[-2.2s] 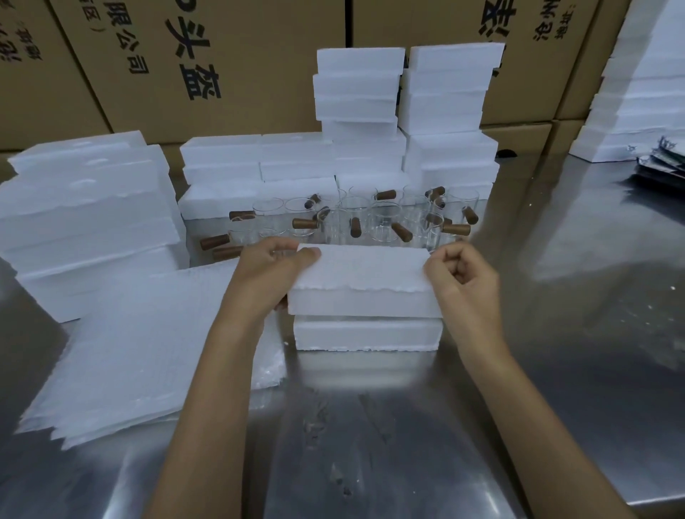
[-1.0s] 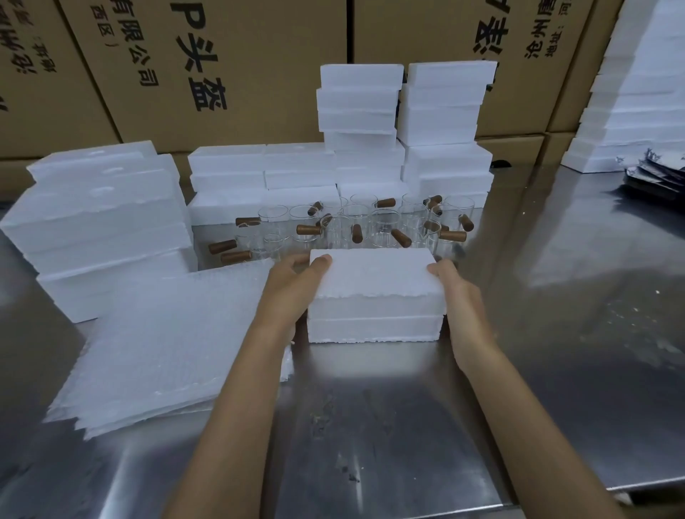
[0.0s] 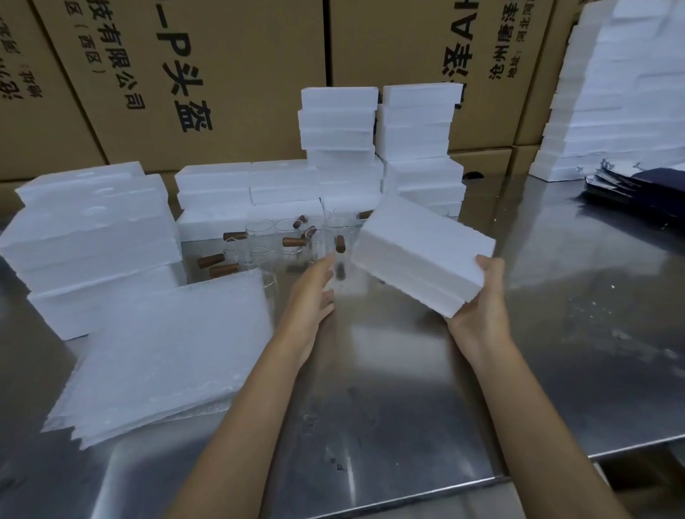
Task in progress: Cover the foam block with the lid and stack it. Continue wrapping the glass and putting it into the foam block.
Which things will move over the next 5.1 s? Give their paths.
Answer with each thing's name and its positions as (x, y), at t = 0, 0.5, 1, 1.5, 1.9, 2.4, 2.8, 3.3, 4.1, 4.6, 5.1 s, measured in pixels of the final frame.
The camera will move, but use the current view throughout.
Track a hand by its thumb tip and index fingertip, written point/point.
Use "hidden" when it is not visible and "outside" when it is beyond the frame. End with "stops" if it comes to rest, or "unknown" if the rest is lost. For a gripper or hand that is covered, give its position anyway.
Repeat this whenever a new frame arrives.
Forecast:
white foam lid: (426, 241) (553, 239) (524, 215) stops
white foam base block: (412, 279) (537, 278) (509, 250) (517, 252) stops
white foam base block: (424, 172) (424, 172) (424, 172) (424, 172) (424, 172) (431, 158) (419, 193) (389, 277) (365, 312) stops
bubble wrap sheet: (166, 351) (166, 351) (166, 351) (166, 351) (166, 351) (166, 351) (166, 351) (166, 351) (166, 343) (179, 346) (238, 321)
glass cup with wooden handle: (405, 245) (405, 245) (405, 245) (405, 245) (405, 245) (405, 245) (405, 245) (405, 245) (405, 245) (404, 247) (394, 210)
left hand: (332, 256)/(338, 253) (362, 288)/(359, 274) (368, 291)/(364, 275) (379, 246)/(382, 224) (400, 189)/(388, 180) (406, 184)/(399, 181) (380, 190)/(370, 174) (353, 295)/(328, 233) (248, 296)/(245, 292) (229, 291)/(245, 294) (292, 276)/(305, 281)
right hand: (472, 257)/(456, 252) (567, 240)/(585, 259) (532, 212)/(552, 250) (472, 232)/(480, 215) (452, 189)/(461, 180) (457, 178)/(468, 164) (460, 191)/(464, 176) (445, 260)/(450, 236) (426, 252)/(428, 241) (424, 247)/(430, 246) (423, 231)/(410, 243)

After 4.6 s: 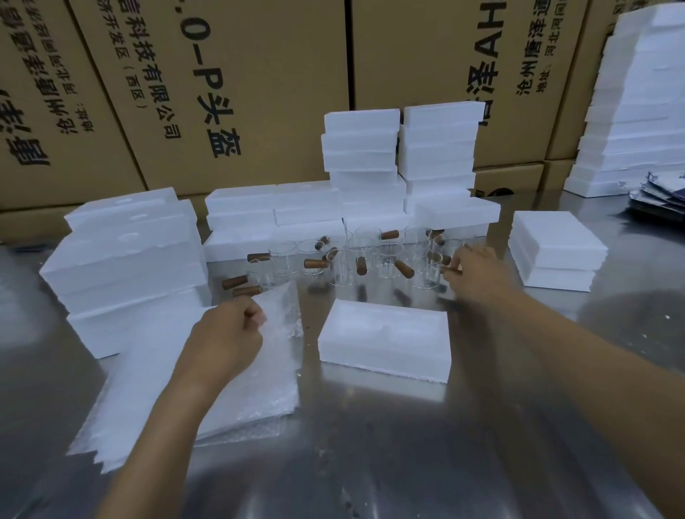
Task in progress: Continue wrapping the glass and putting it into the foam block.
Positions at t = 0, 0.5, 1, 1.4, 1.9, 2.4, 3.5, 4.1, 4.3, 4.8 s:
bubble wrap sheet: (203, 364) (259, 340) (328, 320) (357, 290) (374, 308) (383, 312) (386, 312) (351, 328) (361, 348) (354, 355)
glass cup with wooden handle: (427, 270) (414, 236) (398, 313) (390, 298) (374, 324) (373, 336) (374, 345) (352, 362) stops
left hand: (248, 316)/(263, 320) (310, 302)/(323, 308) (386, 302)/(406, 317) (324, 275)/(303, 227) (368, 292)/(376, 287) (396, 297)/(402, 299) (386, 361)/(372, 323) (349, 357)/(337, 331) (342, 357)/(356, 349) (347, 365)/(353, 373)
right hand: (448, 270)/(454, 268) (445, 258)/(431, 270) (427, 328)/(437, 349) (431, 311)/(412, 332) (398, 335)/(393, 348) (390, 349)/(380, 364) (393, 339)/(397, 344) (363, 386)/(362, 365) (361, 397)/(362, 381) (362, 407)/(353, 369)

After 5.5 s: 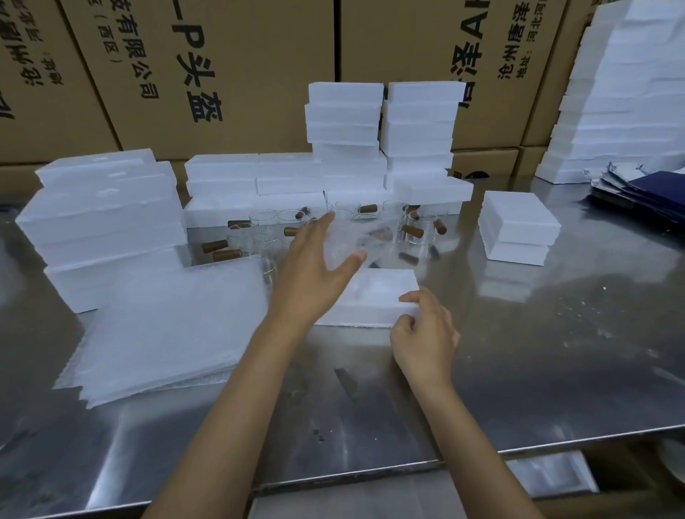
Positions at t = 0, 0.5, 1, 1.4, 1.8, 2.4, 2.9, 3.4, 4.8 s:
white foam base block: (369, 297) (377, 289) (373, 275) (373, 275) (373, 275) (373, 275) (373, 275) (373, 275) (370, 287)
white foam lid: (431, 189) (431, 189) (431, 189) (425, 186) (427, 185) (387, 201) (375, 237) (362, 242) (373, 252)
bubble wrap sheet: (353, 240) (358, 255) (357, 264) (356, 257) (355, 258) (355, 256) hidden hidden hidden
glass cup with wooden handle: (347, 242) (351, 257) (353, 266) (352, 260) (350, 261) (351, 258) hidden hidden hidden
left hand: (361, 251)/(334, 212) (364, 263)/(352, 227) (362, 269)/(352, 237) (367, 262)/(353, 235) (366, 262)/(354, 237) (335, 226)/(342, 223) (337, 230)/(339, 241) (324, 223)/(319, 228) (331, 245)/(324, 236)
right hand: (411, 321)/(402, 297) (410, 316)/(404, 291) (430, 262)/(420, 255) (406, 201)/(424, 177) (416, 195)/(421, 183) (390, 211)/(395, 201) (409, 220)/(423, 207) (393, 235)/(417, 251) (406, 245)/(427, 260)

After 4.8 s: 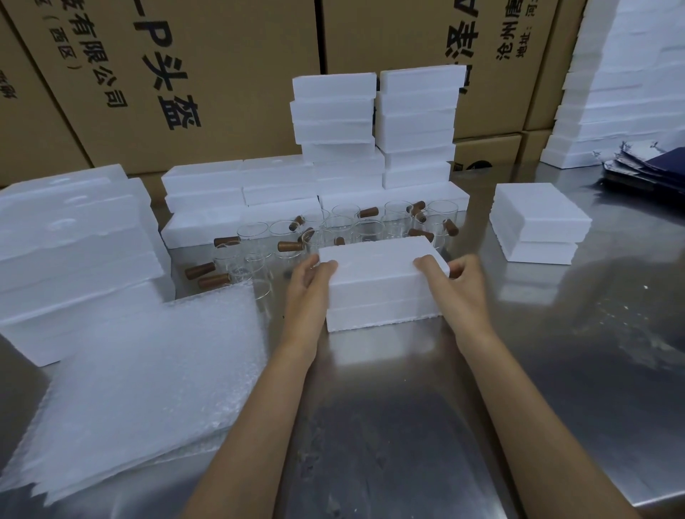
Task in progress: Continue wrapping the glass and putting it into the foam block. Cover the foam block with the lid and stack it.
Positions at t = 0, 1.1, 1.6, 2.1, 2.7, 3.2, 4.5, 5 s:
white foam base block: (383, 312) (375, 318) (361, 320) (469, 308) (534, 263) (526, 248) hidden (564, 264)
white foam lid: (382, 269) (367, 272) (362, 281) (489, 270) (569, 235) (557, 222) stops
white foam base block: (335, 87) (335, 87) (335, 87) (335, 87) (335, 87) (335, 87) (338, 75) (364, 146)
left hand: (333, 263)/(323, 253) (323, 264)/(311, 256) (318, 263)/(306, 256) (340, 271)/(325, 266) (355, 285)/(341, 274) (355, 286)/(350, 276) (304, 91)/(301, 70) (300, 165)/(312, 154)
right hand: (420, 257)/(445, 272) (398, 273)/(410, 238) (380, 337)/(399, 265) (481, 324)/(537, 269) (533, 272)/(595, 247) (521, 257)/(594, 219) (365, 92)/(365, 61) (412, 153)/(409, 164)

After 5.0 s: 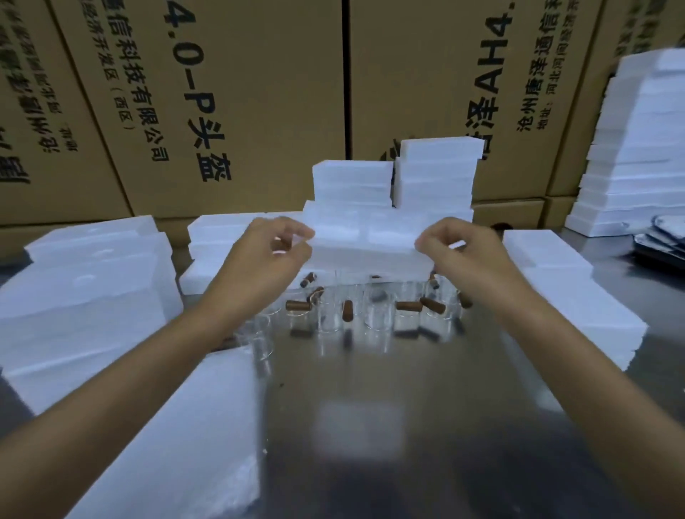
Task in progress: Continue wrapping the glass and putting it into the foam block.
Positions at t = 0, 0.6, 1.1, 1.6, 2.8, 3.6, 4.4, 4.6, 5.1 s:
white foam base block: (364, 244) (353, 441) stops
bubble wrap sheet: (193, 444) (163, 406) (163, 420) (208, 368) (341, 323) (373, 345) (377, 362) (367, 340) (383, 341)
glass cup with wooden handle: (378, 310) (378, 310) (379, 311) (358, 274) (348, 378) (335, 398) (323, 437) (308, 396) (350, 431)
left hand: (306, 243)/(319, 234) (233, 381)/(230, 363) (211, 393)/(214, 408) (232, 354)/(240, 369) (333, 391)/(276, 281) (326, 393)/(335, 357) (333, 416)/(353, 391) (312, 371)/(325, 345) (356, 420)/(368, 379)
right hand: (419, 239)/(416, 248) (445, 318)/(428, 295) (403, 314)/(406, 317) (388, 292)/(385, 300) (374, 411)/(364, 427) (369, 424)/(349, 407) (362, 451)/(348, 480) (415, 379)/(394, 379) (368, 396)/(371, 371)

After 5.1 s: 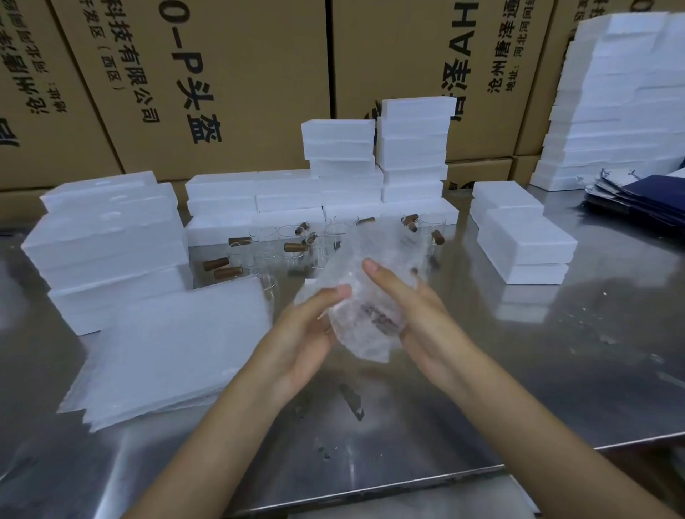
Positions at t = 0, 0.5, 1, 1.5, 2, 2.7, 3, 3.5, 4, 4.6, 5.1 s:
white foam base block: (310, 294) (310, 294) (310, 294) (310, 294) (310, 294) (310, 294) (369, 307) (369, 311) (370, 308) (357, 333) (357, 333)
bubble wrap sheet: (369, 289) (352, 327) (370, 329) (357, 334) (351, 341) (344, 285) (346, 288) (347, 290) (343, 288) (341, 303) (341, 303)
glass cup with wooden handle: (348, 307) (346, 332) (352, 337) (353, 341) (351, 341) (336, 286) (338, 289) (339, 291) (336, 289) (330, 303) (330, 303)
left hand: (352, 291)/(360, 273) (371, 357)/(363, 312) (348, 329)/(344, 342) (343, 340)/(353, 337) (367, 368)/(359, 348) (345, 291)/(350, 263) (349, 294)/(350, 268) (353, 302)/(339, 260) (345, 294)/(325, 260) (306, 146)/(295, 137) unknown
right hand: (361, 268)/(362, 264) (337, 305)/(354, 295) (402, 296)/(405, 285) (370, 332)/(360, 347) (370, 338)/(358, 343) (409, 314)/(415, 285) (389, 325)/(389, 297) (385, 333)/(390, 298) (395, 321)/(405, 289) (382, 157)/(390, 151) unknown

